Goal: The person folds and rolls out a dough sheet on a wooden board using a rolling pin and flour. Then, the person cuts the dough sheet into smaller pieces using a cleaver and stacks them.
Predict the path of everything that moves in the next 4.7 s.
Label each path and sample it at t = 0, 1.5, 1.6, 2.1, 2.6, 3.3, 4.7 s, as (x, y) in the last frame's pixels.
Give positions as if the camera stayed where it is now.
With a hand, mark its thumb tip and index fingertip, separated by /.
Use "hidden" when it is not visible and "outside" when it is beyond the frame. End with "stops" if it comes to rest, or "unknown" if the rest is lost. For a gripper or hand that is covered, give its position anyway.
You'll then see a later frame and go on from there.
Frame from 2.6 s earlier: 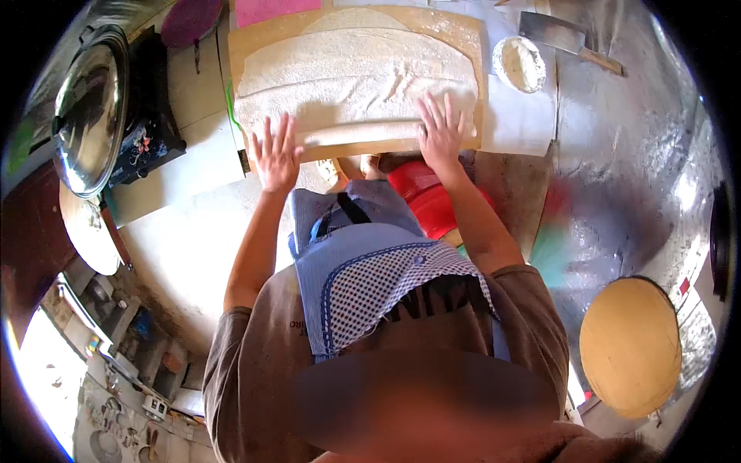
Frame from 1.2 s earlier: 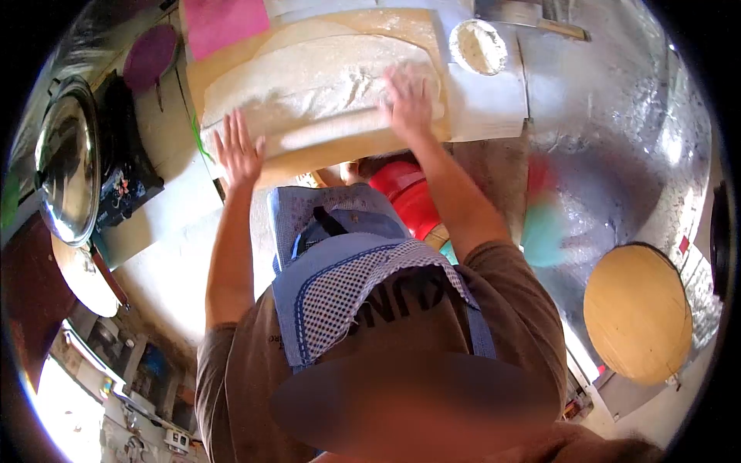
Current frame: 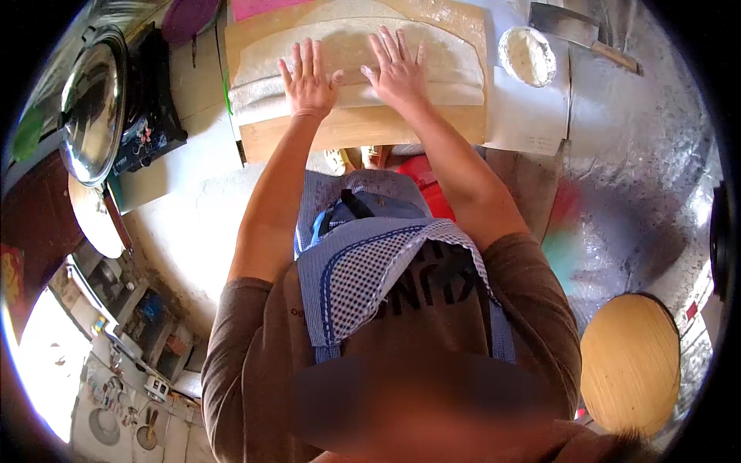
dough sheet: (357, 69) (358, 70) (356, 68) (357, 65) (354, 42) (358, 65) (355, 70)
thick wooden rolling pin: (357, 93) (354, 101) (353, 98) (349, 73) (351, 54) (357, 106) (337, 120)
left hand: (344, 69)/(318, 40) (274, 89)/(254, 65) (274, 84)/(257, 60) (253, 98)/(256, 76) (279, 79)/(271, 55) (302, 137)/(294, 110) (265, 130)/(273, 116)
right hand: (359, 74)/(368, 41) (429, 71)/(440, 44) (426, 65)/(436, 38) (439, 76)/(433, 52) (429, 63)/(427, 42) (413, 123)/(414, 91) (390, 112)/(399, 80)

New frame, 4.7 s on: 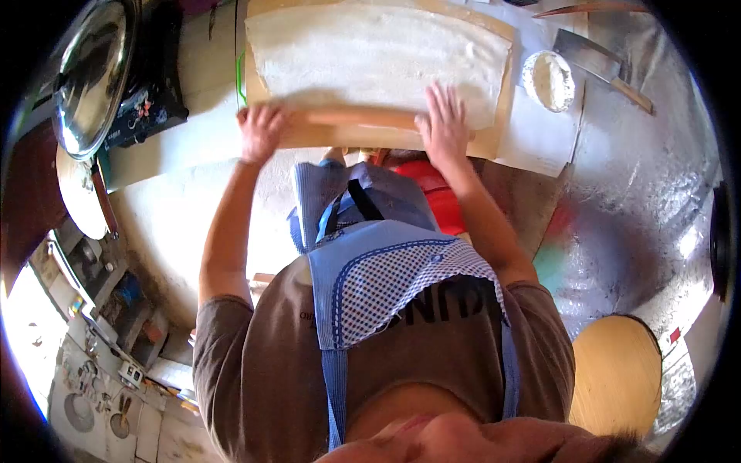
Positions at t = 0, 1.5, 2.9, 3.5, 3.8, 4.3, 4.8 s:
thick wooden rolling pin: (357, 117) (327, 90) (416, 124) (423, 146) (435, 120) (633, 40) (605, 14)
left hand: (277, 117)/(288, 104) (246, 106)/(243, 91) (337, 138)/(336, 122) (352, 157)/(349, 140) (354, 114)/(360, 95) (441, 101)/(457, 91) (426, 125)/(435, 115)
right hand: (413, 117)/(428, 86) (400, 74)/(420, 50) (476, 101)/(493, 78) (474, 130)/(490, 107) (457, 140)/(462, 110) (642, 35)/(647, 40) (611, 18)/(618, 23)

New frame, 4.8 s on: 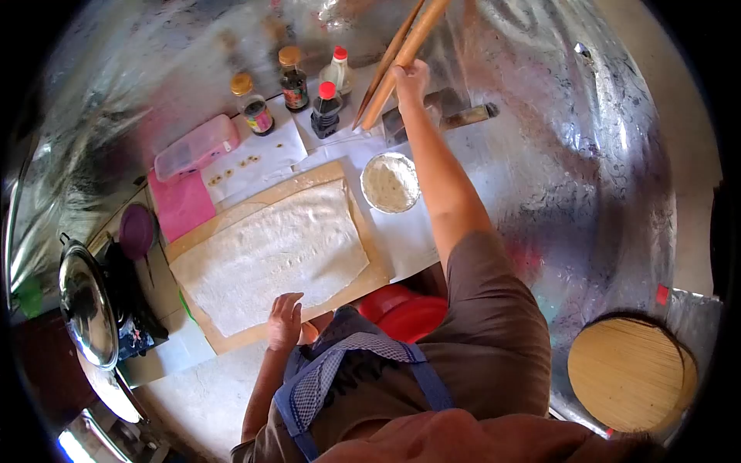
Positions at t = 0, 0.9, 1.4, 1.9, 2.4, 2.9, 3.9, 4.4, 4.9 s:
thin tapered rolling pin: (390, 56) (390, 56) (360, 89) (246, 320) (242, 328) (235, 328) (236, 320) (246, 308) (268, 304)
left hand: (298, 306)/(300, 296) (294, 312)/(297, 303) (247, 333)/(247, 327) (211, 339)/(204, 332) (210, 343)/(204, 342) (200, 340)/(194, 339) (200, 340)/(194, 338) (211, 336)/(206, 330) (229, 338)/(227, 332)
right hand: (394, 66)/(405, 61) (372, 81)/(375, 83) (345, 108)/(321, 110) (236, 332)/(222, 323) (256, 333)/(247, 309) (253, 327)/(247, 304) (255, 307)/(252, 282) (263, 289)/(259, 263) (282, 272)/(278, 247)

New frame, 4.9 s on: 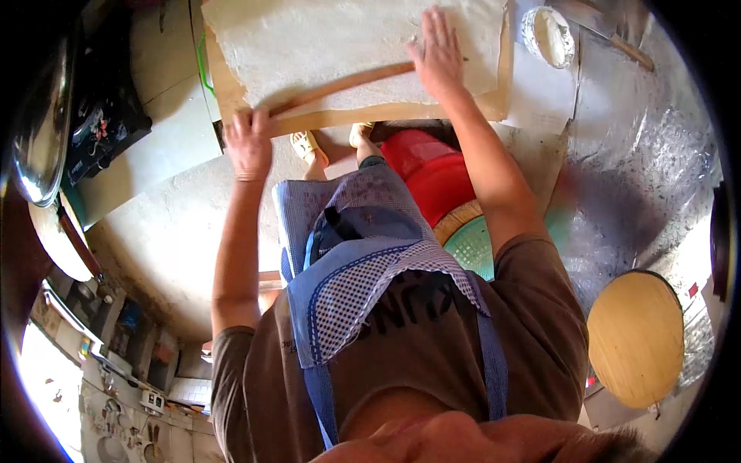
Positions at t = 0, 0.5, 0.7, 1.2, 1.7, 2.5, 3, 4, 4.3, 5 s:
thin tapered rolling pin: (353, 81) (368, 93) (384, 102) (420, 82) (433, 83) (442, 84) outside outside outside outside
left hand: (261, 122)/(260, 113) (292, 132)/(282, 124) (303, 136)/(296, 129) (353, 123)/(348, 110) (369, 116)/(367, 103) (362, 96)/(365, 84) (283, 4)/outside outside outside (267, 109)/(251, 112)
right hand: (408, 43)/(423, 11) (419, 69)/(433, 37) (440, 89)/(456, 56) (477, 53)/(497, 24) (490, 64)/(503, 38) (501, 89)/(510, 68) (471, 9)/outside (481, 68)/(491, 64) (483, 66)/(491, 65) (475, 78)/(483, 85)

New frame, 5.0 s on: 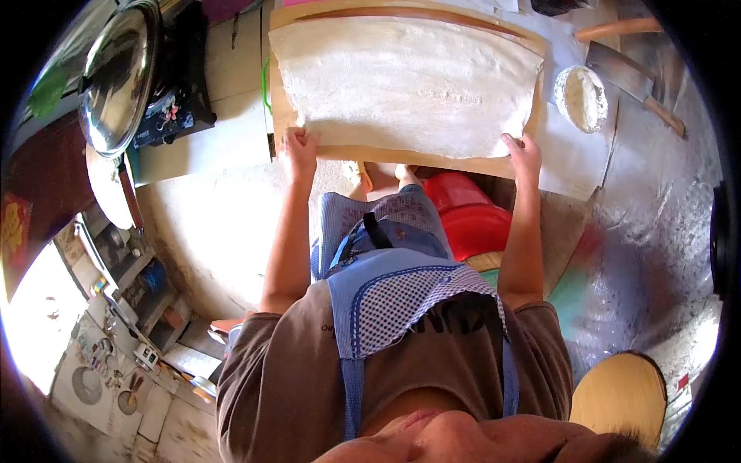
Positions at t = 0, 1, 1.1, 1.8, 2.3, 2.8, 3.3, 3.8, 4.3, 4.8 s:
dough sheet: (405, 83) (407, 95) (407, 95) (408, 101) stops
thin tapered rolling pin: (405, 13) (405, 13) (405, 13) (451, 89) (465, 141) (470, 145) (496, 145) (500, 128) (511, 127) (509, 128)
left hand: (314, 134)/(300, 134) (315, 148)/(312, 145) (308, 150)/(301, 147) (393, 107)/(400, 83) (413, 145)/(431, 132) (480, 118)/(502, 125) (542, 136)/(567, 113) (541, 124)/(572, 111) (557, 130)/(581, 116) (532, 135)/(552, 121)
right hand: (503, 135)/(511, 143) (515, 151)/(520, 148) (531, 127)/(538, 123) (516, 101)/(514, 87) (521, 154)/(543, 132) (495, 213)/(500, 210) (499, 203)/(506, 203) (500, 188)/(509, 191) (508, 186)/(518, 190) (518, 192)/(525, 193)

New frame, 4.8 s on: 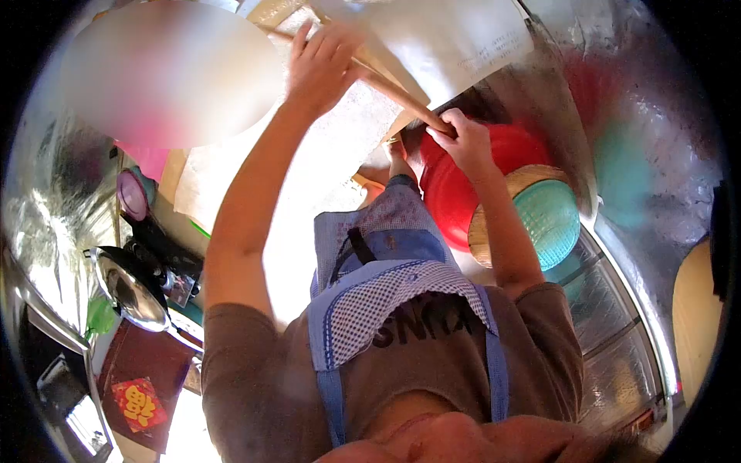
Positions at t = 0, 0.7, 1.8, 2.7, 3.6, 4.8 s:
thin tapered rolling pin: (365, 75) (334, 122) (351, 161) (271, 225) (249, 242) (285, 209)
left hand: (362, 71)/(359, 37) (326, 200)/(311, 185) (334, 216)/(328, 199) (251, 252)/(247, 243) (236, 259)/(229, 259) (277, 247)/(270, 237)
right hand: (426, 129)/(438, 120) (311, 78)/(285, 44) (383, 101)/(357, 71) (306, 210)/(279, 189) (292, 227)/(270, 204) (325, 157)/(302, 125)

